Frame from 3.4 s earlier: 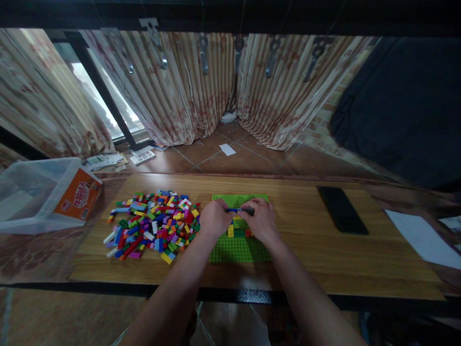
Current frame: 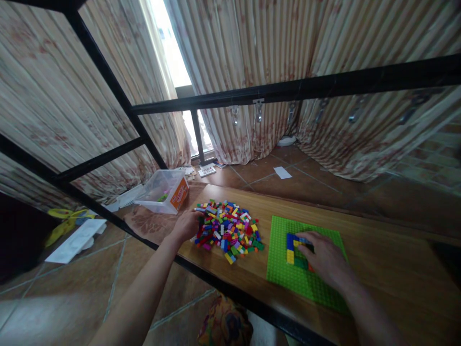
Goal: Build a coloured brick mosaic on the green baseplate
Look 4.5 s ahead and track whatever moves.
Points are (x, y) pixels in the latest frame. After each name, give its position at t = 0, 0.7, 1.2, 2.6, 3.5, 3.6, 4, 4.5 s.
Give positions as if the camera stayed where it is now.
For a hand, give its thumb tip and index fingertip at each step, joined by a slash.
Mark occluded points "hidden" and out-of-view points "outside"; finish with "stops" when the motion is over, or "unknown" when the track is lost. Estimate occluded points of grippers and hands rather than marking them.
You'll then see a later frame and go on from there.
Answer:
dark green brick: hidden (233, 216) (314, 230) (304, 245) (298, 249) (298, 250) (300, 249) (300, 255)
left hand: (197, 222)/(205, 217) (237, 220)/(235, 216) (322, 239)/(317, 235) (285, 238)/(285, 228) (283, 241)/(285, 230) (284, 241)/(285, 229) (293, 242)/(286, 231) (293, 242)/(286, 231)
right hand: (300, 244)/(294, 238) (300, 239)/(294, 231) (316, 242)/(313, 224) (308, 252)/(301, 239) (303, 254)/(300, 248) (302, 253)/(300, 250) (302, 251)/(301, 250) (305, 243)/(318, 232)

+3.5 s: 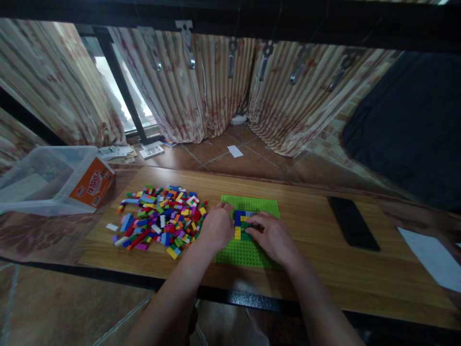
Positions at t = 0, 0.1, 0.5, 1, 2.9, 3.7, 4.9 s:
left hand: (231, 221)/(233, 209) (232, 221)/(233, 209) (239, 220)/(233, 211) (240, 220)/(233, 211) (228, 199)/(237, 200) (211, 192)/(218, 189) (238, 203)/(236, 212)
right hand: (248, 230)/(245, 225) (247, 229)/(245, 226) (247, 228)/(246, 226) (250, 219)/(260, 206) (200, 251)/(194, 245) unknown

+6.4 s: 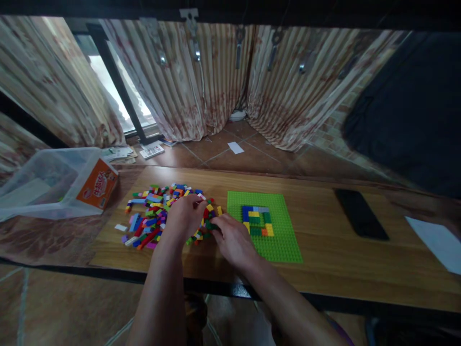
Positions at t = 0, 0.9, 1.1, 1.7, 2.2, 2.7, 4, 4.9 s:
small red brick: hidden hidden hidden (205, 214) (246, 203) (272, 210) (262, 215) (262, 215)
left hand: (205, 203)/(205, 212) (144, 182)/(143, 179) (133, 184)/(133, 181) (130, 181)/(132, 179) (169, 179)/(169, 177) (245, 210)/(249, 210) (254, 220)/(260, 217) (254, 221)/(259, 217)
right hand: (214, 232)/(208, 227) (217, 232)/(212, 229) (217, 228)/(213, 227) (204, 217)/(201, 213) (243, 208)/(245, 203) (275, 213)/(267, 207) (266, 220)/(260, 213) (265, 219)/(256, 213)

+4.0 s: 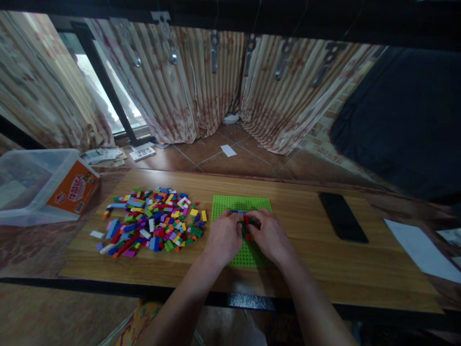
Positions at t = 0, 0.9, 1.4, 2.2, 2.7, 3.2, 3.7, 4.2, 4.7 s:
left hand: (238, 225)/(244, 222) (238, 226)/(244, 222) (239, 229)/(246, 224) (238, 230)/(245, 226) (238, 230)/(245, 226) (239, 234)/(247, 223) (240, 234)/(246, 224) (242, 235)/(247, 225) (215, 203)/(221, 197)
right hand: (250, 224)/(245, 217) (250, 224)/(241, 217) (249, 222)/(242, 219) (250, 223)/(239, 198) (258, 217)/(258, 201) (253, 218)/(252, 205) (251, 217)/(252, 205) (251, 218)/(252, 204) (258, 206)/(257, 203)

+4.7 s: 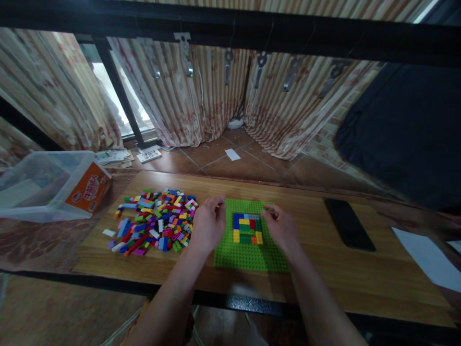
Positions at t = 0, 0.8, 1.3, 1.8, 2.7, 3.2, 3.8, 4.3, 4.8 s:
dark green brick: (203, 233) (203, 233) (202, 232) (248, 214) (206, 234) hidden hidden (205, 236) (205, 236)
small light purple brick: hidden hidden hidden hidden hidden (183, 238) (193, 224) (210, 210) (216, 215)
tiny yellow brick: hidden hidden hidden hidden hidden hidden hidden (205, 211) (215, 214)
left hand: (223, 206)/(228, 200) (158, 182)/(162, 192) (156, 181)/(162, 193) (175, 183)/(169, 201) (112, 188)/(112, 206) (99, 191)/(102, 206) (127, 185)/(129, 201) (209, 217)/(209, 219) (221, 220)/(224, 224)
right hand: (264, 210)/(263, 207) (212, 238)/(207, 234) (205, 239)/(199, 233) (252, 218)/(247, 210) (208, 240)/(205, 236) (181, 242)/(181, 236) (191, 229)/(194, 224) (211, 215)/(214, 209) (219, 215)/(218, 212)

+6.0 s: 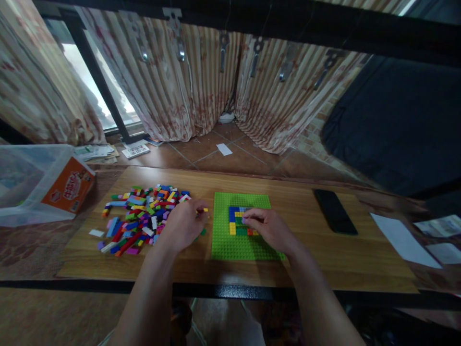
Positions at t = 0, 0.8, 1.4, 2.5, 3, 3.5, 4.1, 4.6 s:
small light purple brick: (243, 214) (239, 225) stops
left hand: (205, 214)/(210, 215) (227, 226)/(230, 227) (226, 226)/(229, 229) (232, 222)/(227, 219) (232, 224)/(228, 219) (212, 199)/(213, 201) (123, 178)/(126, 183) (135, 178)/(135, 183)
right hand: (245, 220)/(241, 221) (239, 225)/(234, 225) (239, 223)/(236, 225) (243, 224)/(240, 228) (244, 224)/(240, 228) (259, 203)/(257, 206) (213, 229)/(210, 232) (204, 234)/(197, 230)

